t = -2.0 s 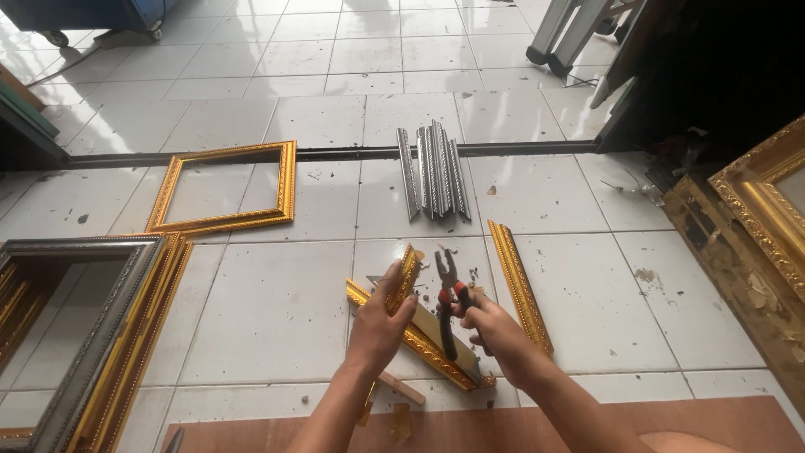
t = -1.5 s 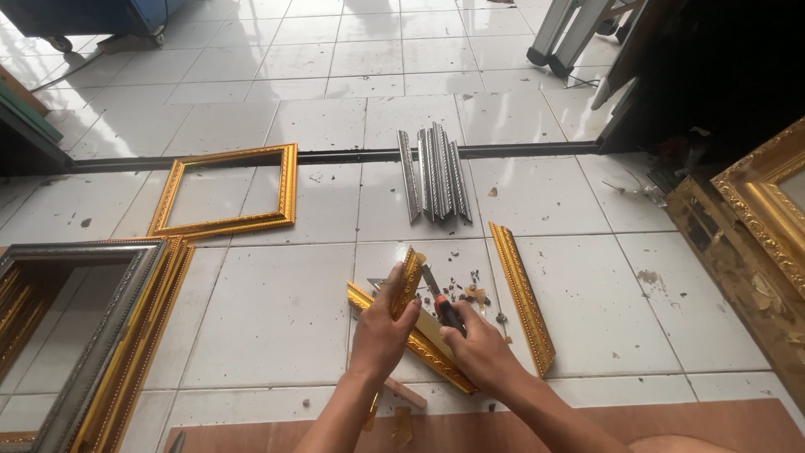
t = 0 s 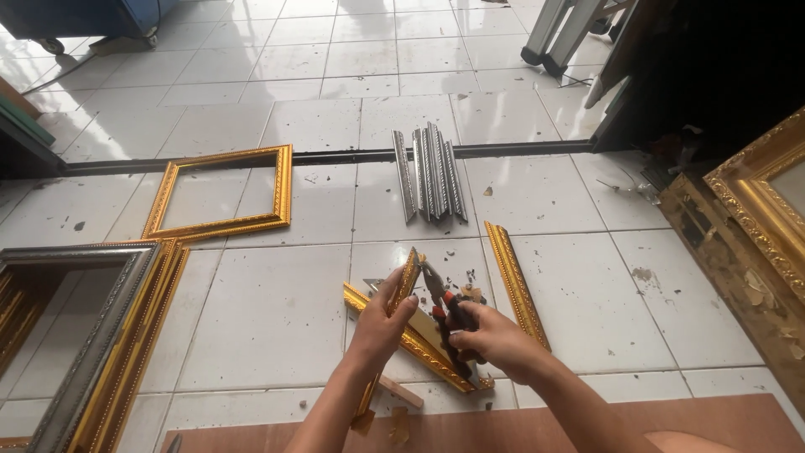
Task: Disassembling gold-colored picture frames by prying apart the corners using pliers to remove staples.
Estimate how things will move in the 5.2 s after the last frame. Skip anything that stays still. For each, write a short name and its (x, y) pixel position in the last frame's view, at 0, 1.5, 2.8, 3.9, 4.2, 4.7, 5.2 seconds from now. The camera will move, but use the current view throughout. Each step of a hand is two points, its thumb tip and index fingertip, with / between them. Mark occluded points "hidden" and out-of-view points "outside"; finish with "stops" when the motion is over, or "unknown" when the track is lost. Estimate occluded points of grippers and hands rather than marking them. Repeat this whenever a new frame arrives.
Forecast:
pliers with red and black handles: (445, 306) (429, 306) (455, 282) (442, 299) (435, 308) stops
gold frame strip: (389, 325) (381, 330) (381, 308) (390, 336) (387, 325) (390, 324) (388, 341)
left hand: (415, 298)/(403, 266) (426, 313)/(396, 299) (398, 281)/(398, 276) (433, 297)/(420, 299) (406, 278)/(399, 292) (417, 284)/(403, 299) (394, 274)/(406, 297)
right hand: (448, 336)/(437, 320) (431, 321)/(430, 332) (457, 292)/(450, 308) (439, 333)/(436, 310) (438, 326)/(425, 321) (435, 335)/(443, 344) (449, 313)/(444, 318)

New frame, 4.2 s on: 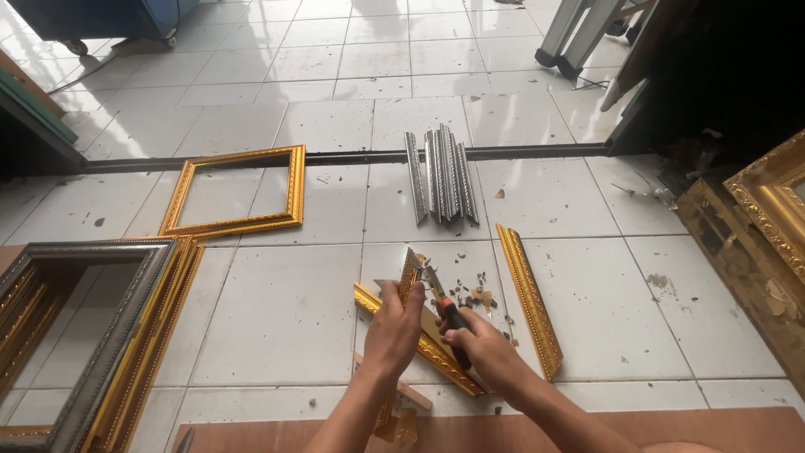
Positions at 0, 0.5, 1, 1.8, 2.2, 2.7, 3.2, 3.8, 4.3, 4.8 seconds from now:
pliers with red and black handles: (447, 311) (448, 311) (447, 308) (464, 299) (480, 289) (492, 282) (481, 286) stops
gold frame strip: (398, 327) (401, 326) (399, 344) (403, 320) (422, 326) (420, 325) (413, 347) (329, 334) (391, 340) (396, 350)
left hand: (417, 281)/(410, 295) (428, 287)/(414, 302) (406, 277)/(417, 300) (430, 287)/(428, 289) (450, 298)/(455, 302) (442, 297)/(446, 305) (447, 303)/(458, 309) (286, 277)/(316, 292) (392, 268)/(415, 295) (409, 277)/(427, 307)
right hand: (449, 329)/(436, 324) (445, 338)/(453, 348) (460, 317)/(455, 322) (456, 318)/(452, 305) (455, 291)/(466, 296) (466, 285)/(482, 278) (461, 284)/(465, 292) (448, 307)/(459, 305) stops

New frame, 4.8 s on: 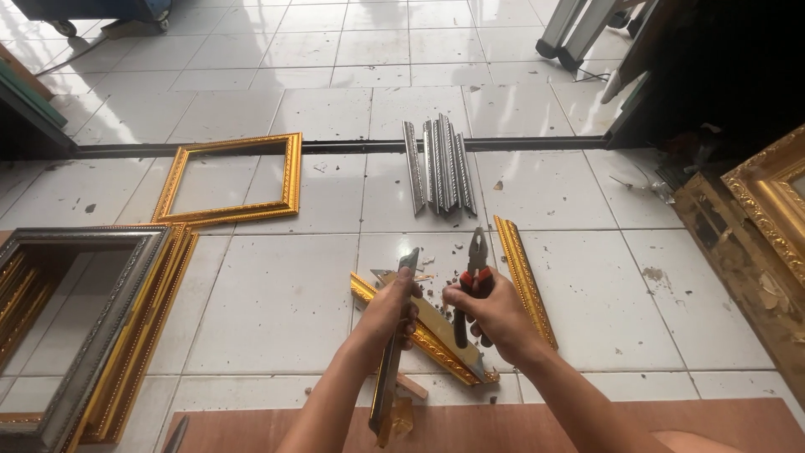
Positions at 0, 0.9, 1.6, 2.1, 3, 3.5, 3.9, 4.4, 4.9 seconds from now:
pliers with red and black handles: (475, 281) (472, 274) (451, 281) (455, 280) (485, 272) (467, 280) (461, 285) (462, 283) (482, 286)
gold frame strip: (394, 340) (403, 349) (404, 347) (403, 351) (330, 297) (348, 296) (358, 299) (404, 289) (390, 296)
left hand: (407, 267)/(425, 297) (431, 272)/(443, 317) (413, 266)/(436, 304) (416, 265)/(441, 307) (271, 273)/(280, 303) (290, 277)/(298, 305) (299, 277)/(307, 304) (411, 279)/(413, 291) (400, 286)/(394, 292)
right hand: (444, 292)/(459, 291) (446, 287)/(472, 291) (428, 303)/(439, 297) (430, 296)/(452, 296) (464, 294)/(472, 284) (447, 300)/(456, 292) (426, 297)/(445, 293) (433, 291)/(447, 289) (446, 291)/(468, 294)

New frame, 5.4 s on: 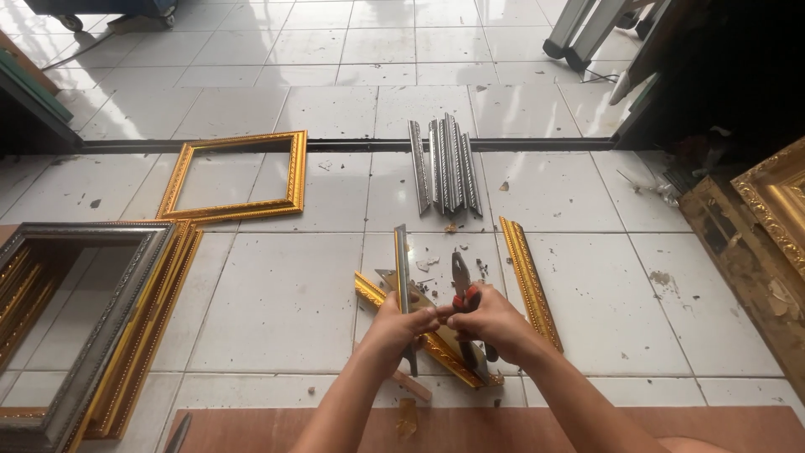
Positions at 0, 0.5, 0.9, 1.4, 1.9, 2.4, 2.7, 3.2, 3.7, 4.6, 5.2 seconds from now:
pliers with red and black handles: (464, 298) (478, 284) (510, 260) (492, 280) (455, 285) (454, 333) (482, 334) (482, 334) (482, 334) (531, 299) (489, 323)
gold frame strip: (405, 299) (422, 301) (445, 312) (426, 295) (407, 282) (388, 270) (438, 268) (530, 299) (557, 263) (572, 288) (572, 288)
gold frame strip: (430, 316) (430, 316) (430, 316) (430, 316) (430, 316) (430, 316) (430, 316) (430, 316) (430, 316) (437, 330) (367, 380)
gold frame strip: (531, 286) (531, 286) (531, 286) (531, 286) (531, 286) (531, 286) (531, 286) (531, 286) (595, 274) (597, 289) (597, 289)
left hand: (436, 311)/(418, 296) (437, 297)/(436, 311) (445, 293)/(456, 326) (422, 283)/(443, 306) (407, 288)/(416, 289) (403, 285)/(396, 274) (451, 296)/(434, 276) (439, 290)/(436, 281) (410, 289)/(408, 280) (432, 346)/(433, 315) (396, 321)/(388, 300)
right hand: (447, 322)/(456, 307) (452, 297)/(459, 280) (480, 264)/(490, 254) (472, 283)/(481, 282) (453, 299)/(460, 290) (445, 313)/(449, 313) (438, 290)/(435, 273) (553, 298)/(556, 295) (568, 299)/(581, 274) (526, 322)/(527, 321) (476, 326)/(464, 306)

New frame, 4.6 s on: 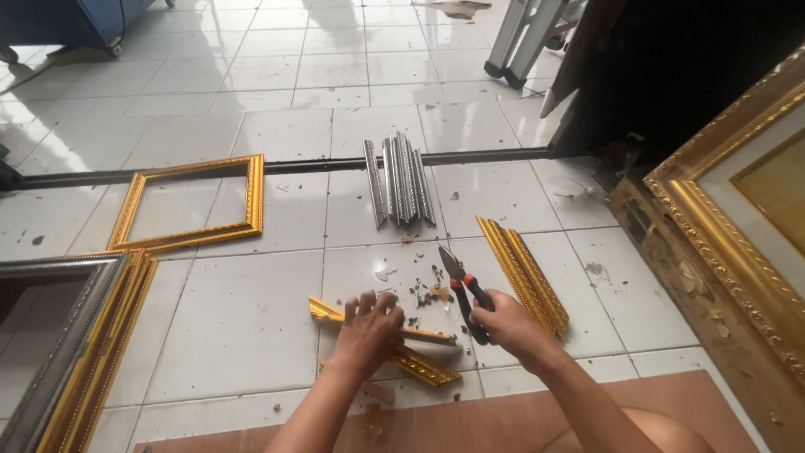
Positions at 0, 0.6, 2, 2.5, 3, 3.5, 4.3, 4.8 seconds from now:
pliers with red and black handles: (464, 289) (430, 314) (417, 312) (420, 308) (418, 310) (417, 314) (417, 322) (433, 295)
gold frame strip: (390, 328) (316, 347) (367, 314) (360, 319) (367, 321) (370, 320) (368, 339) (372, 331)
left hand: (397, 352)/(396, 321) (355, 326)/(346, 308) (389, 315)/(372, 284) (380, 319)/(363, 293) (387, 322)/(370, 292) (392, 324)/(373, 292) (391, 319)/(382, 304) (389, 322)/(386, 301)
right hand: (475, 317)/(476, 316) (429, 324)/(419, 308) (422, 333)/(413, 340) (428, 334)/(423, 309) (427, 335)/(419, 331) (426, 338)/(427, 344) (433, 332)/(420, 326) (429, 317)/(426, 305)

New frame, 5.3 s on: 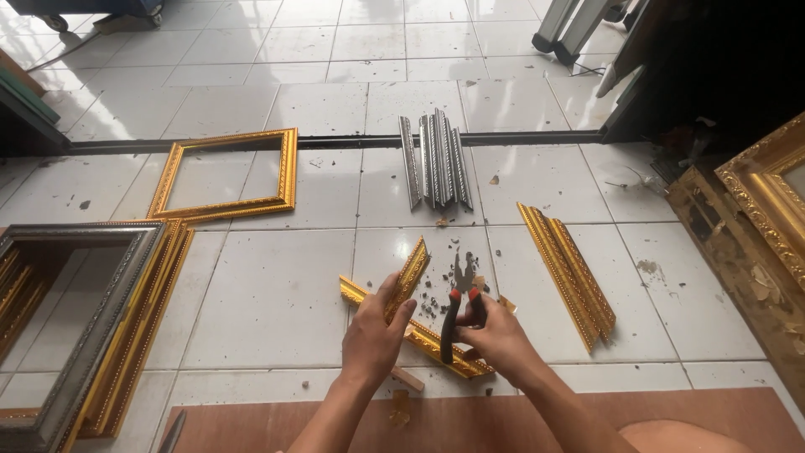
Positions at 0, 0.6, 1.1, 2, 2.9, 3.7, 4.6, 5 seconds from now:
pliers with red and black handles: (463, 299) (455, 299) (455, 300) (457, 295) (433, 311) (444, 328) (456, 336) (456, 336)
gold frame strip: (391, 302) (395, 306) (404, 306) (389, 320) (340, 295) (344, 293) (574, 259) (568, 263)
left hand: (410, 300)/(395, 272) (417, 304)/(399, 272) (431, 312)/(410, 274) (369, 288)/(401, 296) (333, 275)/(320, 285) (349, 278)/(330, 293) (411, 295)/(403, 271) (371, 290)/(377, 287)
right hand: (446, 327)/(459, 321) (457, 314)/(452, 311) (453, 320)/(460, 320) (448, 320)/(463, 312) (441, 332)/(441, 322) (443, 306)/(442, 314) (621, 298)/(608, 288) (546, 301)/(553, 292)

